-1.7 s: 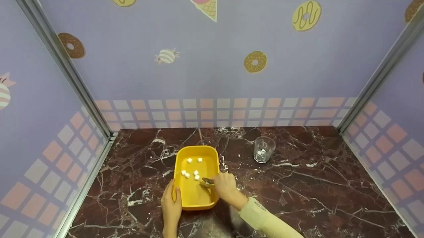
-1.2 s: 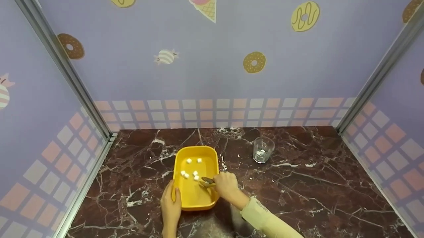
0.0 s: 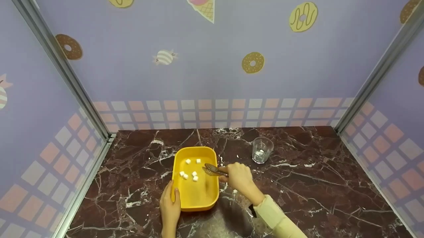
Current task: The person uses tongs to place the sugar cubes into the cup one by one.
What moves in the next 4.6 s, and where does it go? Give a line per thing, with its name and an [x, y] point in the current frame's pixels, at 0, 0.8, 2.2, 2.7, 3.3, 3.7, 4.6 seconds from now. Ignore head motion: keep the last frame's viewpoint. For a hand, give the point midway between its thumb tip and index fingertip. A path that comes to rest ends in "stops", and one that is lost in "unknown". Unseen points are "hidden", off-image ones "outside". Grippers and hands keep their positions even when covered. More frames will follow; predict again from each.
metal tongs with wooden handles: [215, 171] [243, 154] [270, 149] [264, 147] [235, 155] [218, 162] [205, 176]
right hand: [217, 171] [245, 154] [270, 147] [264, 147] [238, 155] [220, 162] [208, 177]

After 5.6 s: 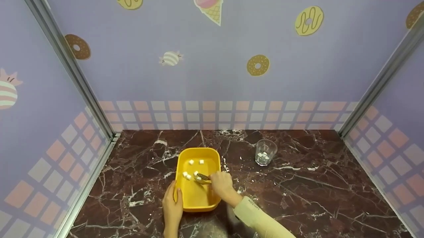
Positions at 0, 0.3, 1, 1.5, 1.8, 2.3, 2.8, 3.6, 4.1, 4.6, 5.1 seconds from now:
metal tongs with wooden handles: [205, 179] [206, 179] [209, 178] [213, 175] [215, 170] [232, 159] [257, 149] [273, 149] [273, 149] [258, 148] [233, 151]
white sugar cube: [197, 178] [198, 177] [199, 175] [202, 171] [203, 166] [222, 154] [246, 144] [264, 154] hidden hidden hidden
right hand: [212, 180] [213, 179] [212, 179] [214, 175] [216, 171] [233, 159] [256, 149] [273, 147] [272, 148] [259, 148] [235, 151]

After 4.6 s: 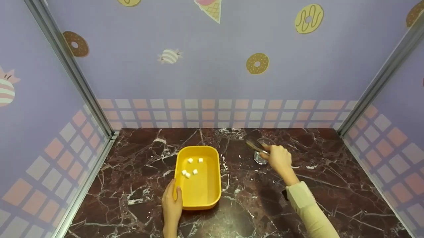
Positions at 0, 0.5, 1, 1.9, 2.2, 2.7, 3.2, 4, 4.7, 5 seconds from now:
metal tongs with wooden handles: [257, 147] [232, 150] [215, 155] [207, 158] [206, 158] [205, 160] [209, 160] [221, 159] [216, 160] [212, 161]
right hand: [258, 147] [234, 149] [216, 154] [211, 158] [211, 156] [211, 158] [213, 159] [223, 158] [218, 160] [215, 163]

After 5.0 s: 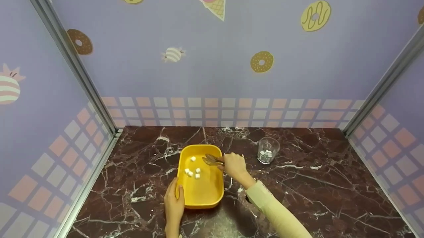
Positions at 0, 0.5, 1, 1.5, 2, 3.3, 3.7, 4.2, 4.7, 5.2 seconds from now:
metal tongs with wooden handles: [215, 161] [202, 167] [197, 173] [197, 174] [200, 172] [224, 163] [250, 154] [276, 150] [281, 151] [271, 149]
white sugar cube: [187, 171] [187, 171] [187, 171] [186, 171] [190, 169] [212, 156] [238, 146] [264, 140] hidden hidden
right hand: [218, 162] [204, 168] [200, 174] [201, 174] [204, 173] [227, 163] [253, 155] [278, 150] [282, 150] [271, 149]

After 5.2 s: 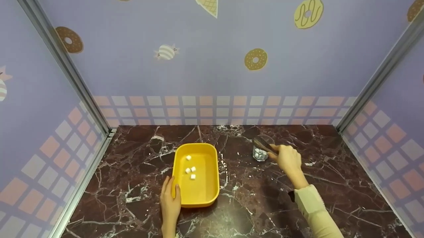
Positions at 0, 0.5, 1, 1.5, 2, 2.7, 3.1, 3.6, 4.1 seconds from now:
metal tongs with wooden handles: [266, 147] [228, 149] [208, 157] [198, 166] [194, 169] [192, 170] [196, 169] [208, 159] [238, 147]
white sugar cube: [187, 170] [187, 170] [187, 170] [187, 170] [186, 170] [185, 169] [188, 167] [198, 157] [228, 144]
right hand: [266, 147] [231, 149] [209, 156] [200, 166] [196, 169] [196, 170] [201, 168] [210, 159] [240, 147]

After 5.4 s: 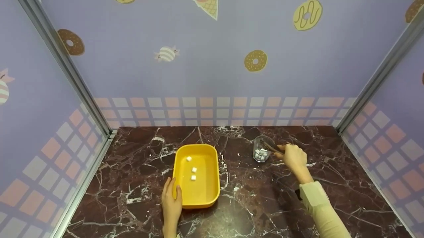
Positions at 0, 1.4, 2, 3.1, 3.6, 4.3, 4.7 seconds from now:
metal tongs with wooden handles: [274, 149] [214, 156] [203, 166] [201, 170] [201, 169] [215, 157] [245, 144]
white sugar cube: [194, 170] [194, 170] [194, 170] [195, 169] [195, 168] [206, 155] [235, 140]
right hand: [274, 147] [216, 155] [206, 167] [207, 170] [207, 170] [216, 157] [245, 144]

